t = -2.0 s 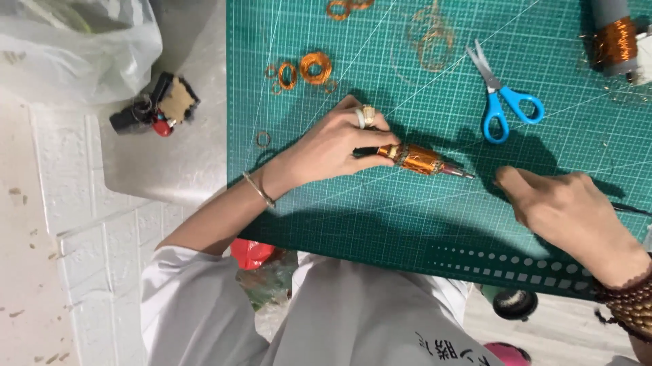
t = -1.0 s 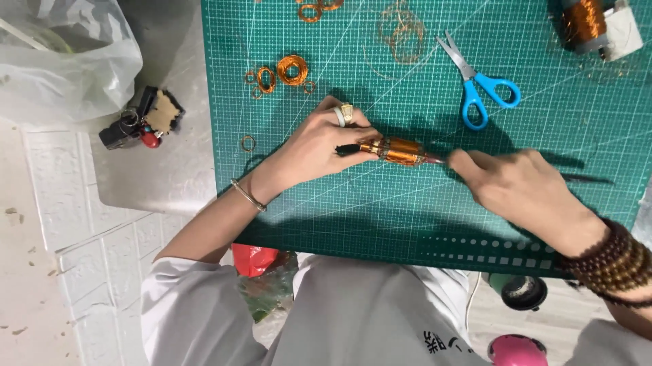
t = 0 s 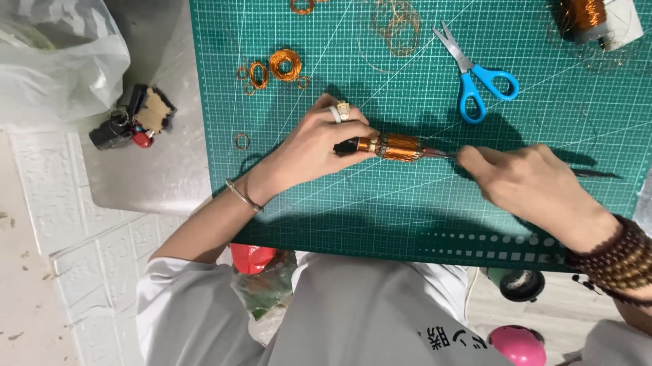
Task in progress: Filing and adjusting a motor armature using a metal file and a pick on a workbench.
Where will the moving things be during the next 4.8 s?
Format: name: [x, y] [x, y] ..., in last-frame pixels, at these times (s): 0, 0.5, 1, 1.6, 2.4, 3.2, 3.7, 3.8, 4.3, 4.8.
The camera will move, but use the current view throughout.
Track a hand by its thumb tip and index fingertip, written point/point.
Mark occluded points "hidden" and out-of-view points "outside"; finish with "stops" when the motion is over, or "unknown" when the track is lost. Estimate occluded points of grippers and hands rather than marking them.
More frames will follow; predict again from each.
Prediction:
flat metal file with black handle: [588, 173] [582, 166] [598, 167] [588, 166] [612, 183] [611, 181] [601, 180] [601, 180] [596, 177] [603, 177]
left hand: [372, 155]/[375, 136] [370, 156]/[373, 136] [372, 155]/[374, 136] [368, 155]/[373, 135] [366, 156]/[372, 135] [369, 153]/[373, 133] [373, 158]/[377, 138] [374, 157]/[375, 137] [382, 166]/[390, 133] [382, 166]/[390, 133]
right hand: [507, 158]/[486, 175] [497, 151]/[472, 168] [523, 158]/[493, 169] [511, 157]/[483, 169] [533, 170]/[498, 175] [528, 162]/[497, 167] [515, 162]/[483, 171] [517, 160]/[482, 169] [510, 162]/[482, 171] [533, 159]/[444, 148]

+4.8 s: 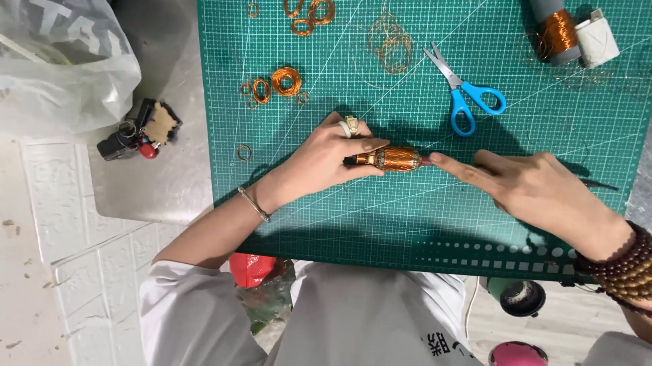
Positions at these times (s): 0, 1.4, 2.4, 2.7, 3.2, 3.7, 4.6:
flat metal file with black handle: [589, 183] [574, 170] [575, 165] [565, 160] [569, 158] [591, 162] [586, 169]
right hand: [524, 168]/[438, 158] [491, 161]/[420, 166] [490, 154]/[427, 150] [462, 159]/[410, 157] [482, 151]/[413, 156] [502, 150]/[435, 151] [507, 157]/[435, 158]

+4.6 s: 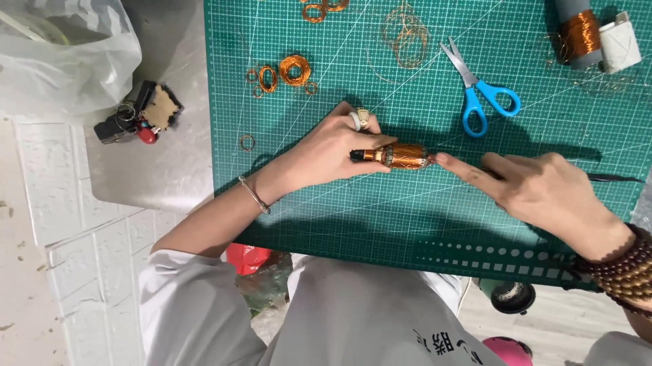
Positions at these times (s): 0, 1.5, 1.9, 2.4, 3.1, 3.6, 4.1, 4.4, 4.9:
flat metal file with black handle: [601, 177] [606, 185] [598, 186] [596, 184] [594, 179] [583, 175] [590, 176] [591, 179] [598, 187]
right hand: [518, 159]/[445, 156] [519, 166]/[442, 163] [513, 170]/[438, 167] [510, 171]/[438, 168] [509, 164]/[438, 163] [495, 164]/[431, 162] [500, 162]/[433, 161] [505, 161]/[435, 161] [510, 168]/[441, 163]

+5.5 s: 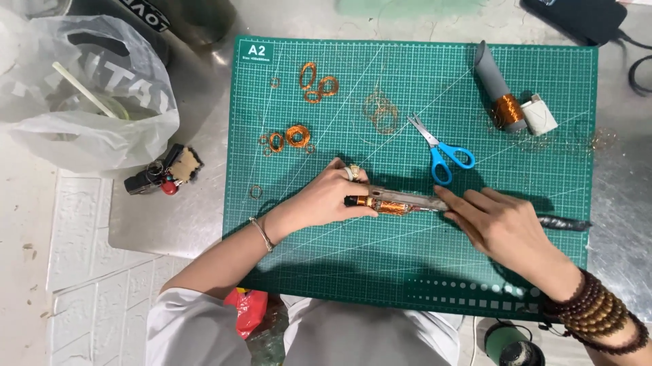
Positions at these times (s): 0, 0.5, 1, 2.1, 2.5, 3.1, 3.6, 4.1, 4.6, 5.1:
flat metal file with black handle: [433, 203] [425, 203] [536, 220] [539, 215] [546, 215] [546, 212] [547, 210] [541, 215] [427, 208] [423, 193]
right hand: [448, 215]/[438, 187] [479, 206]/[432, 191] [471, 209]/[424, 199] [475, 203]/[428, 194] [481, 207]/[431, 198] [481, 202]/[429, 196] [476, 202]/[432, 195] [485, 207]/[435, 199] [467, 214]/[436, 198] [444, 212]/[432, 183]

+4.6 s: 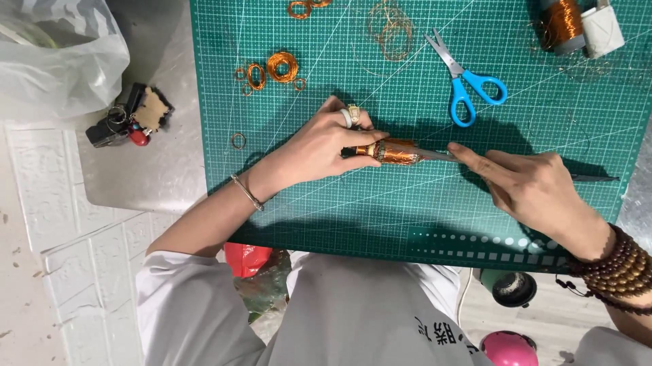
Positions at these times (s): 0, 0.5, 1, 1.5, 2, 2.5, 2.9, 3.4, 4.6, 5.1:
copper-wound motor armature: [395, 153] [399, 151] [403, 156] [350, 166] [348, 209] [386, 182] [394, 184] [390, 187] [372, 168] [366, 169]
flat metal file with black handle: [443, 157] [441, 140] [438, 150] [412, 202] [388, 220] [413, 203] [420, 198] [418, 191] [397, 192] [395, 182]
left hand: [375, 166]/[385, 137] [380, 170]/[389, 134] [393, 176]/[392, 142] [312, 167]/[358, 135] [357, 221]/[375, 201] [386, 196]/[403, 182] [394, 202]/[409, 187] [388, 201]/[405, 187] [367, 181]/[389, 167] [363, 183]/[380, 165]
right hand: [491, 163]/[457, 145] [466, 163]/[454, 127] [427, 180]/[434, 180] [420, 230]/[405, 203] [396, 245]/[399, 216] [414, 230]/[432, 193] [420, 225]/[439, 187] [418, 220]/[440, 182] [403, 225]/[415, 187] [400, 220]/[413, 179]

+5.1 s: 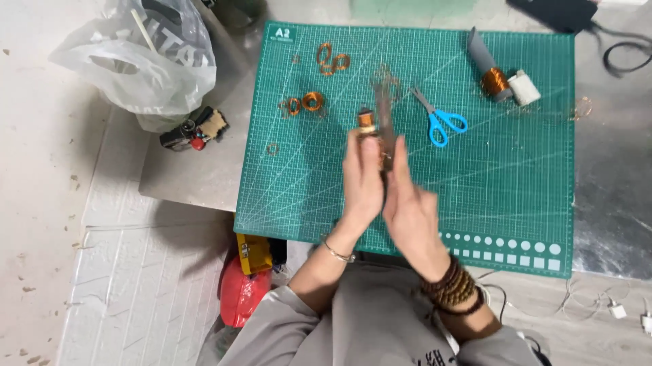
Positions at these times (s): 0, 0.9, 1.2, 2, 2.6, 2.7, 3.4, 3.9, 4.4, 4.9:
copper-wound motor armature: [369, 135] [365, 136] [364, 136] [359, 136] [364, 135] [363, 135] [361, 135] [361, 135] [377, 148] [375, 146]
flat metal file with black handle: [388, 147] [381, 154] [381, 158] [376, 164] [380, 161] [381, 160] [384, 161] [382, 166] [394, 159] [393, 162]
left hand: [367, 140]/[378, 137] [363, 140]/[380, 144] [362, 141]/[377, 143] [359, 142]/[377, 153] [365, 141]/[381, 146] [363, 140]/[377, 146] [362, 139]/[377, 143] [357, 135]/[378, 143] [371, 146]/[390, 155] [368, 143]/[386, 151]
right hand: [393, 182]/[400, 142] [387, 181]/[392, 142] [387, 184]/[392, 146] [384, 191]/[387, 154] [390, 184]/[392, 147] [392, 182]/[392, 147] [390, 190]/[393, 153] [390, 192]/[392, 156] [397, 185]/[400, 148] [398, 193]/[403, 157]

